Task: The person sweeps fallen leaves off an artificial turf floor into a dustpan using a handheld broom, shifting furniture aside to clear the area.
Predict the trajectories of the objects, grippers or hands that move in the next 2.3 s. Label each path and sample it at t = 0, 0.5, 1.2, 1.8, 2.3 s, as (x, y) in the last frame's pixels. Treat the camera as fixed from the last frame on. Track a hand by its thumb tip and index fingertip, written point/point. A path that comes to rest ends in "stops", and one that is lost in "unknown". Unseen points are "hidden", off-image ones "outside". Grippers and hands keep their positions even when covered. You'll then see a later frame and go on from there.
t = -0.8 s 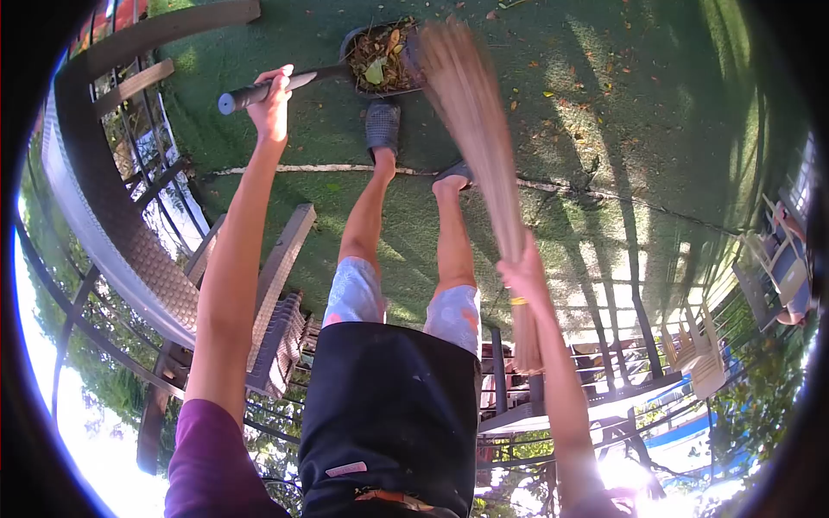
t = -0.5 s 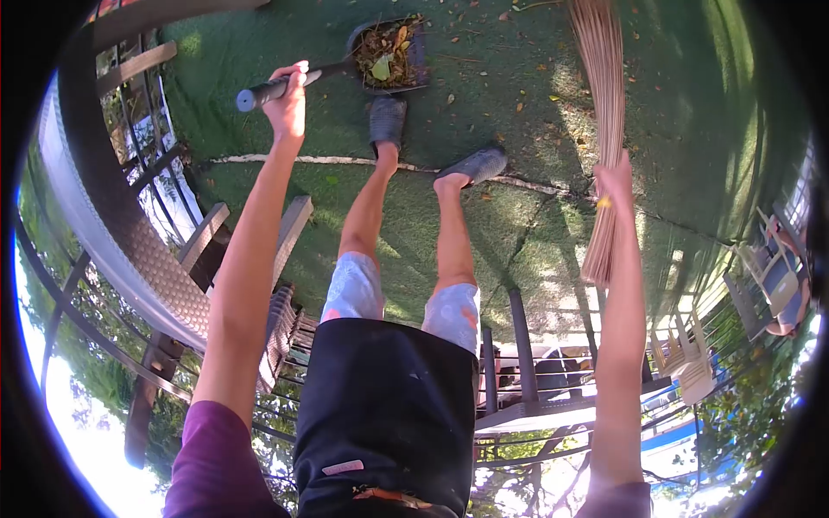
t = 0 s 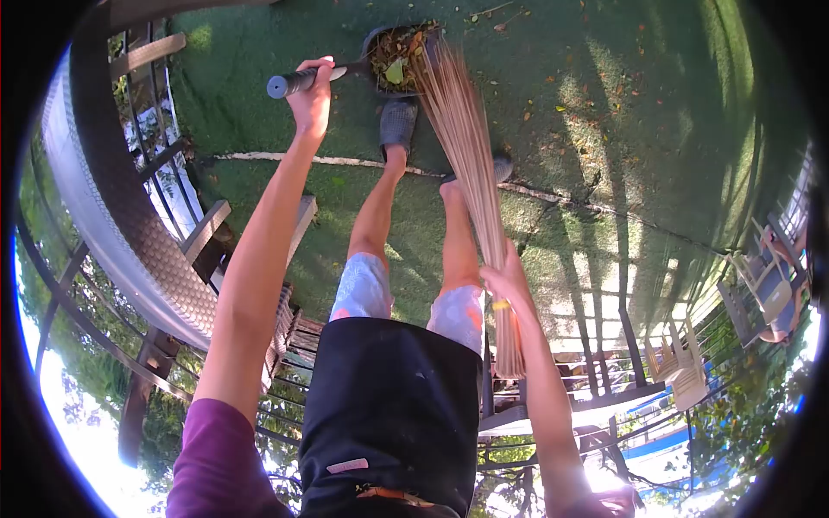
straw stick broom: (481, 197) (591, 109) (534, 154) (456, 177) (453, 159)
black long-handled dustpan: (396, 60) (354, 67) (319, 67) (305, 69) (309, 69)
left hand: (327, 67)/(328, 63) (272, 97)/(272, 92) stops
right hand: (484, 268)/(502, 237) (573, 138)/(590, 119) (525, 226)/(549, 195) (470, 250)/(487, 211) (472, 212)/(482, 179)

